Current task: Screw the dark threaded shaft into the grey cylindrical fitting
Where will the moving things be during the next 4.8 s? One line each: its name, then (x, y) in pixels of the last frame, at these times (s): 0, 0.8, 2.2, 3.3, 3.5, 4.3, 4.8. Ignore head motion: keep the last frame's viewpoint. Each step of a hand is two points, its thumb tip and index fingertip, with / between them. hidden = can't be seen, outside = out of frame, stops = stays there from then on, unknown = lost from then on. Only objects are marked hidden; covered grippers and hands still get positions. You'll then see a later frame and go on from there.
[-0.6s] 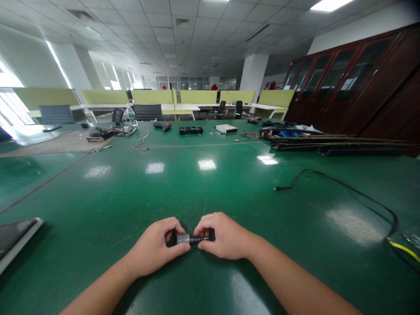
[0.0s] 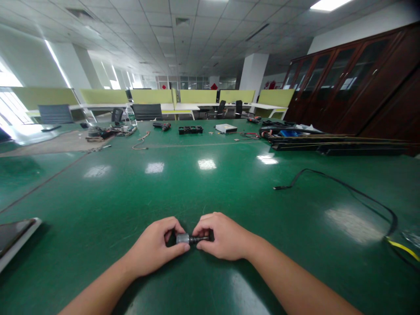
dark spiral threaded shaft: (199, 239) (200, 239) (200, 240) (212, 236) (200, 239) stops
right hand: (200, 247)/(195, 242) (199, 249)/(194, 242) (196, 250)/(193, 242) (209, 245)/(205, 241) (205, 247)/(192, 237) (200, 248)/(194, 243) (200, 248)/(194, 242)

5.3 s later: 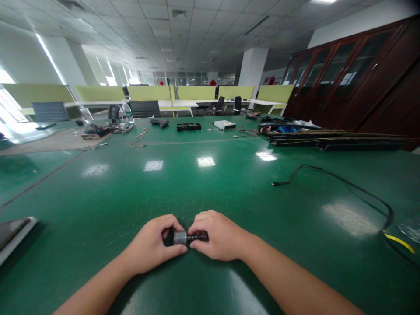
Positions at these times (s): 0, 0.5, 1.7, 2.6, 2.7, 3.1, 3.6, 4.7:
dark spiral threaded shaft: (197, 237) (198, 238) (215, 234) (198, 235) (198, 236) (198, 236) (197, 233) (195, 232)
right hand: (193, 246)/(189, 240) (195, 245)/(192, 241) (211, 242)/(210, 238) (201, 241)/(192, 237) (200, 242)/(192, 239) (198, 244)/(191, 240) (195, 241)/(189, 236) (193, 239)/(188, 234)

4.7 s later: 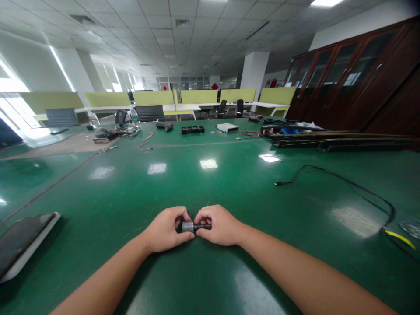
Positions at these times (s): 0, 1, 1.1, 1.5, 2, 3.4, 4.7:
dark spiral threaded shaft: (203, 227) (203, 228) (204, 228) (205, 226) (217, 221) (203, 225) (217, 219)
right hand: (201, 233)/(196, 228) (202, 235)/(198, 229) (202, 235)/(198, 229) (203, 232)/(202, 228) (215, 226)/(213, 224) (200, 233)/(195, 227) (214, 223)/(213, 222)

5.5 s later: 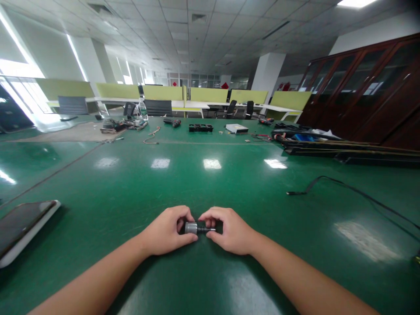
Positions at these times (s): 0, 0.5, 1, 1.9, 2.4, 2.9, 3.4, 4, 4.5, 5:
dark spiral threaded shaft: (207, 229) (206, 229) (208, 230) (208, 230) (210, 230) (211, 227) (223, 222) (207, 226) stops
left hand: (194, 237)/(191, 228) (195, 237)/(190, 228) (196, 237)/(192, 229) (197, 236)/(192, 229) (197, 237)/(193, 229) (196, 233)/(192, 225) (195, 231)/(191, 222) (194, 233)/(191, 223) (196, 226)/(194, 222) (195, 234)/(194, 224)
right hand: (210, 234)/(200, 223) (208, 237)/(202, 230) (205, 237)/(201, 231) (206, 238)/(202, 232) (205, 237)/(205, 232) (208, 233)/(208, 229) (220, 225)/(221, 224) (210, 233)/(201, 223) (207, 230)/(201, 226) (205, 231)/(200, 227)

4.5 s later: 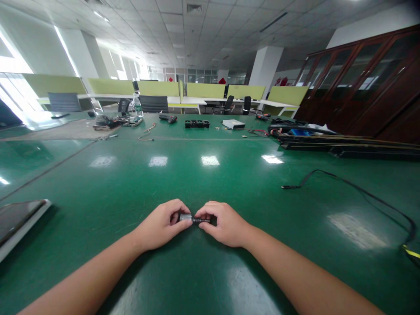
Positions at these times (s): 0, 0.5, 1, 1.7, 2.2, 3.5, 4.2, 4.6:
left hand: (191, 222)/(189, 218) (190, 230)/(189, 220) stops
right hand: (202, 226)/(196, 222) (200, 227)/(195, 223) (199, 228)/(194, 223) (200, 229)/(198, 226) (206, 226)/(205, 224) (201, 228)/(197, 223) (199, 230)/(195, 225) (201, 231)/(196, 227)

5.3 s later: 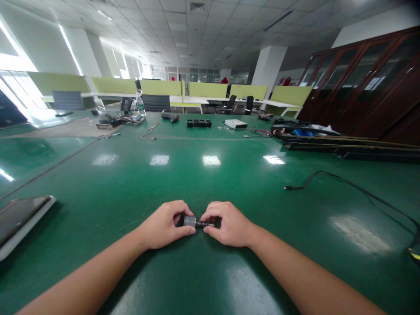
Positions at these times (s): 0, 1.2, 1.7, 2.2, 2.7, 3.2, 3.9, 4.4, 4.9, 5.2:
dark spiral threaded shaft: (207, 224) (217, 220) (205, 223) (205, 224) (206, 224) (206, 224) (207, 224) (207, 224) (221, 219) (223, 218)
right hand: (206, 230)/(201, 227) (212, 226)/(210, 224) (205, 228)/(199, 223) (203, 229)/(199, 226) (201, 230)/(198, 224) (202, 230)/(200, 227) (205, 231)/(203, 228) (205, 231)/(205, 227) (216, 225)/(216, 224) (219, 223)/(219, 223)

